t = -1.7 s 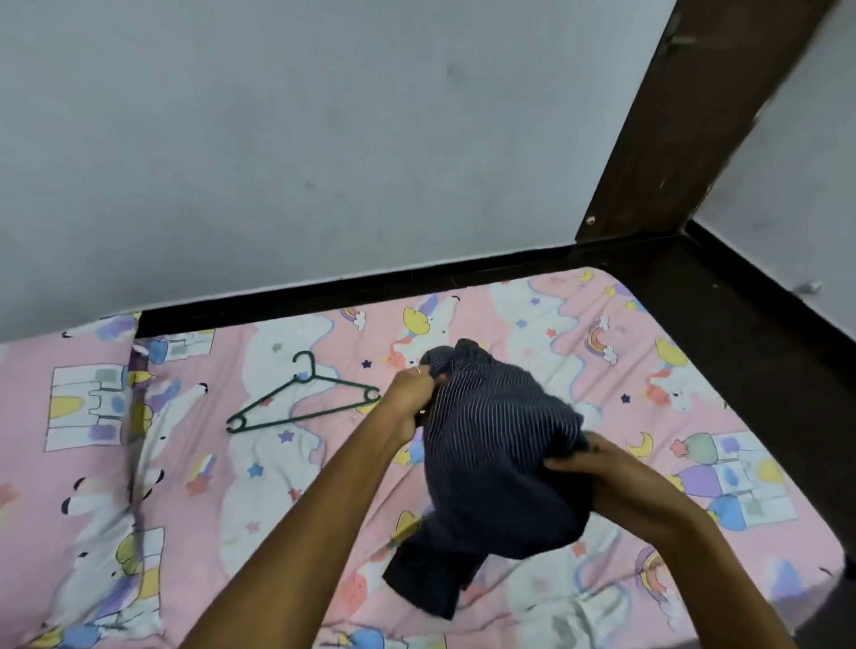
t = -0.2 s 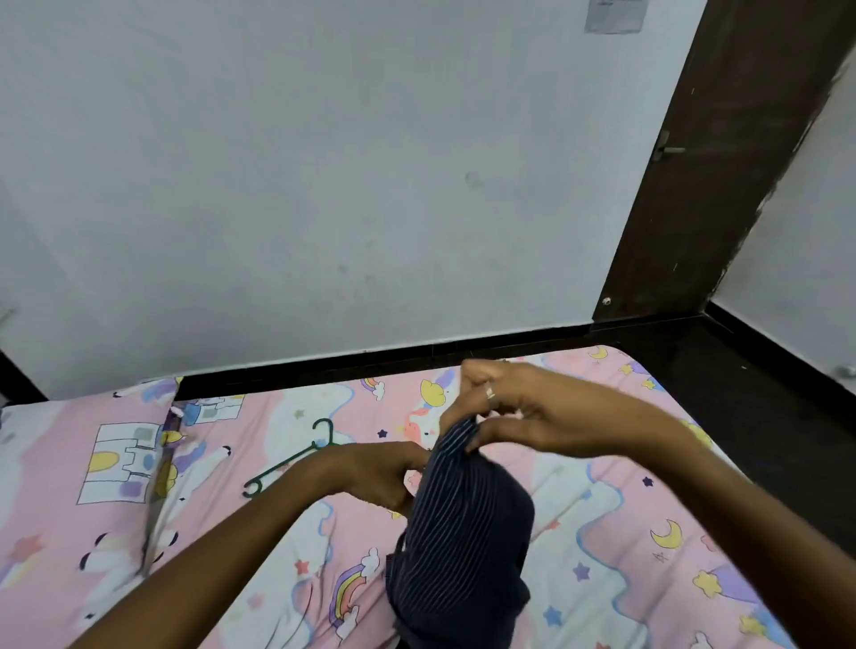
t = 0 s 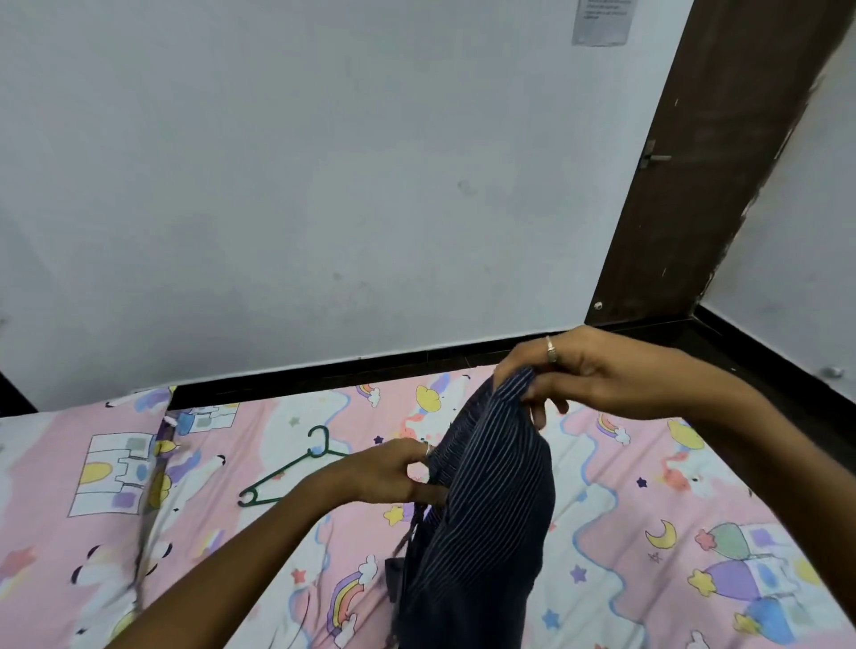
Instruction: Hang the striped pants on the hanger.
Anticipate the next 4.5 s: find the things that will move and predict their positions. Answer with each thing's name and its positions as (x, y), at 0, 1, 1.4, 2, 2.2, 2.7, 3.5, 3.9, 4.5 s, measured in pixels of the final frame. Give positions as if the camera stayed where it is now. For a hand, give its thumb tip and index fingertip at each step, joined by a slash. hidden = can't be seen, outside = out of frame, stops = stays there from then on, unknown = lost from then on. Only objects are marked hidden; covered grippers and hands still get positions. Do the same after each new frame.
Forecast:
navy striped pants: (481, 515) (471, 336) (411, 370) (421, 364) (441, 340) (404, 372) (390, 298) (405, 248) (394, 333)
left hand: (456, 494)/(451, 489) (355, 254)/(412, 245) (360, 314)/(434, 227) (370, 288)/(423, 254) (384, 233)/(422, 184) (385, 192)/(401, 205) (420, 35)/outside outside (401, 174)/(410, 174)
right hand: (519, 381)/(493, 391) (579, 134)/(604, 119) (577, 166)/(596, 155) (576, 182)/(576, 148) (576, 151)/(578, 134) (403, 251)/(405, 212) (402, 234)/(392, 176) (410, 210)/(403, 165) (401, 313)/(398, 305)

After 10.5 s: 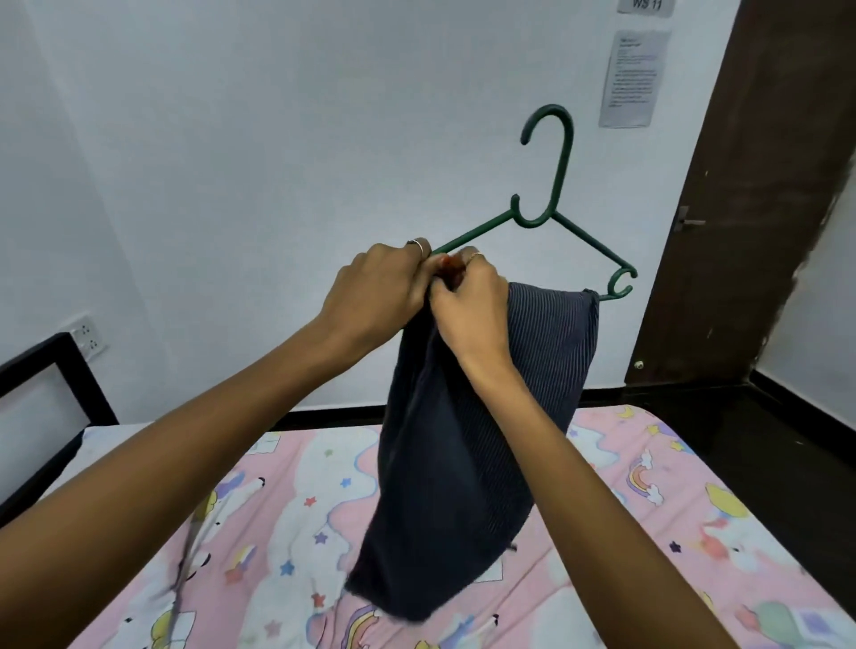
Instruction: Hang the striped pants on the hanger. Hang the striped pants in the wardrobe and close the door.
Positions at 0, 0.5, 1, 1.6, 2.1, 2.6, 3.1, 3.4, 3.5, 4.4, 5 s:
navy striped pants: (455, 442) (489, 416) (561, 452) outside hidden hidden hidden hidden hidden hidden hidden
green plastic hanger: (532, 234) (538, 190) (644, 219) hidden hidden hidden hidden hidden hidden hidden hidden
left hand: (441, 250)/(416, 271) (430, 209)/(411, 246) (496, 229)/(467, 260) unknown
right hand: (440, 274)/(440, 278) (591, 327)/(593, 346) (771, 289)/(777, 346) unknown

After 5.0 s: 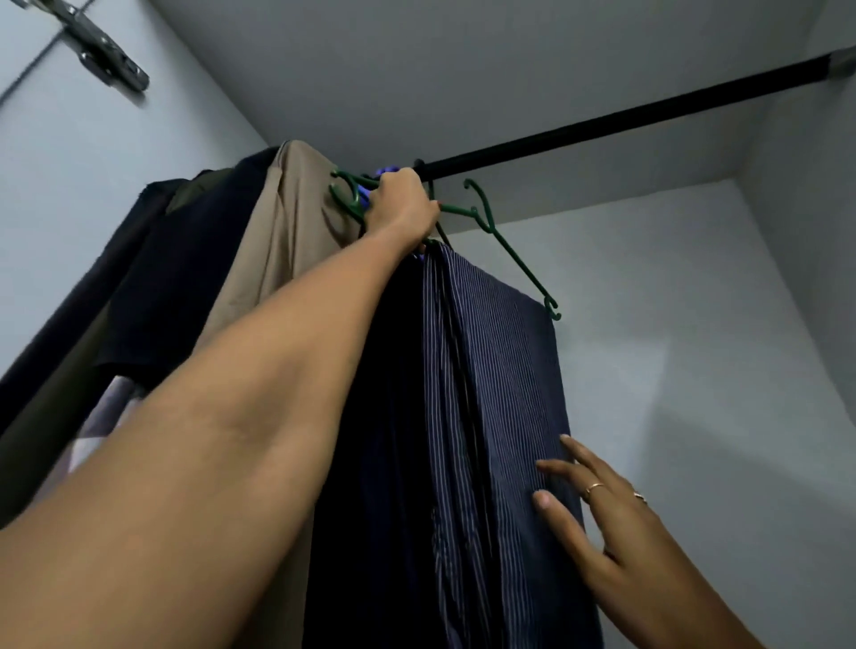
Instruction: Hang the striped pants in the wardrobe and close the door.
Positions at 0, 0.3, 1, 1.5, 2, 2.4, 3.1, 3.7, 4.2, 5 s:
navy striped pants: (502, 448) (515, 399) (489, 416) outside stops
green plastic hanger: (487, 230) (483, 207) (475, 202) (457, 178) (457, 178) (457, 178) hidden hidden hidden hidden
left hand: (437, 200)/(419, 208) (440, 171)/(420, 168) (431, 147)/(411, 136) (460, 300)/(463, 222) outside/(343, 499) unknown
right hand: (556, 504)/(525, 457) (607, 477)/(538, 445) (549, 501)/(490, 447) (490, 597)/(506, 524) outside unknown

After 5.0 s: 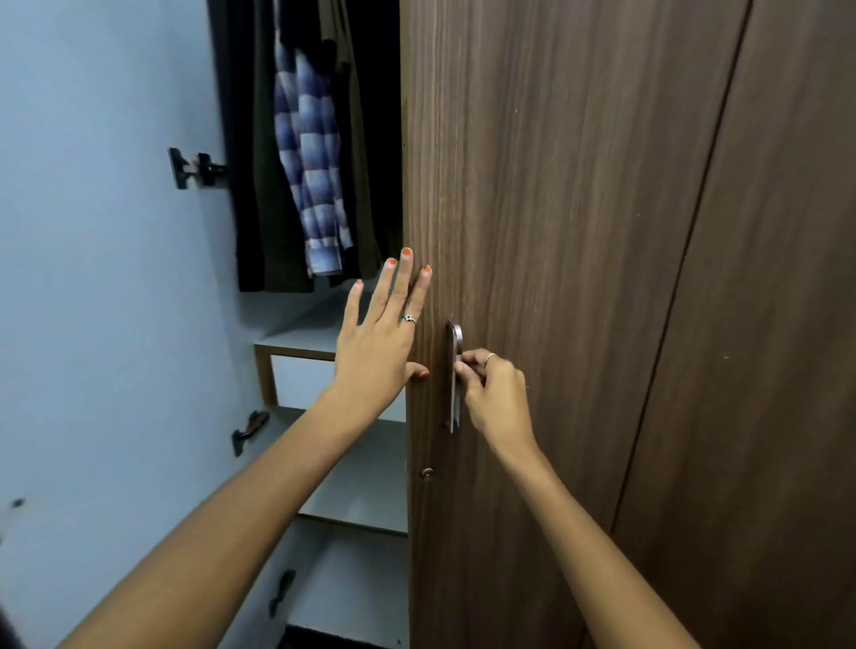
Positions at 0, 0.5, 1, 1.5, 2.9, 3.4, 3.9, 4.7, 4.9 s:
wooden wardrobe door with lock: (548, 321) (531, 297) (539, 295) stops
wooden wardrobe door without lock: (100, 335) (100, 335) (100, 335) (100, 335) (8, 308) (89, 272) (253, 256) (294, 269) (299, 270)
left hand: (427, 366)/(417, 266) (407, 325)/(398, 245) (411, 318)/(403, 244) (368, 331)/(368, 262) outside (90, 372)/(18, 299) (343, 327)/(314, 275) (414, 299)/(393, 257) (416, 300)/(399, 260)
right hand: (459, 365)/(452, 360) (425, 324)/(426, 320) (427, 319)/(428, 314) (407, 329)/(434, 295) outside (65, 453)/(91, 376) (298, 386)/(344, 334) (387, 367)/(411, 323) (393, 373)/(412, 331)

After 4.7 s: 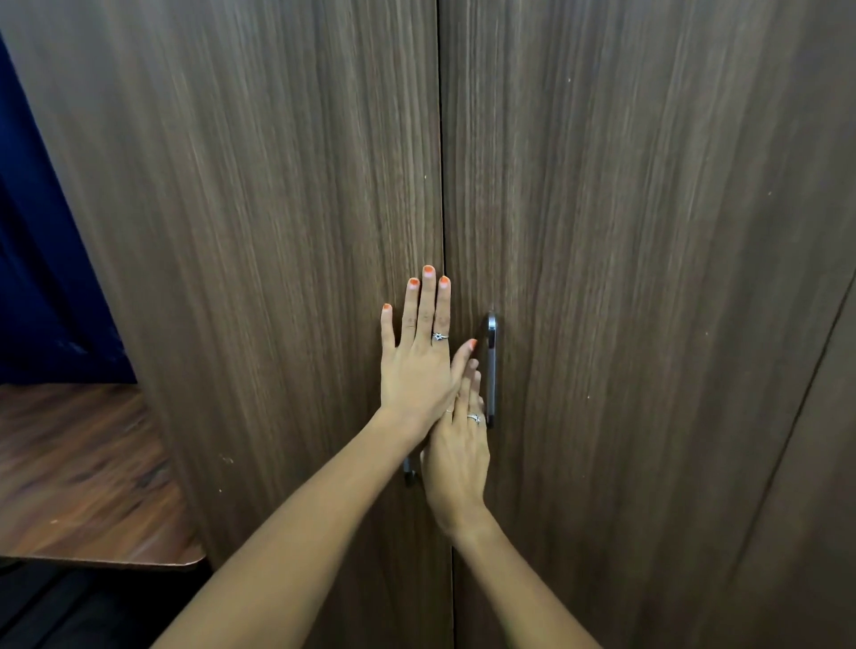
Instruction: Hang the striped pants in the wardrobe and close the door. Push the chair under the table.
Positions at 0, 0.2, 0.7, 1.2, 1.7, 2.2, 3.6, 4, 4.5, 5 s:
wooden wardrobe door without lock: (281, 308) (283, 309) (288, 317) (295, 311) outside stops
left hand: (467, 338)/(434, 281) (468, 338)/(439, 283) (468, 338)/(438, 284) (458, 351)/(426, 298) (289, 512)/(245, 464) outside unknown
right hand: (428, 433)/(462, 371) (435, 437)/(458, 378) (421, 431)/(456, 375) (412, 429)/(459, 364) (337, 535)/(318, 456) outside unknown

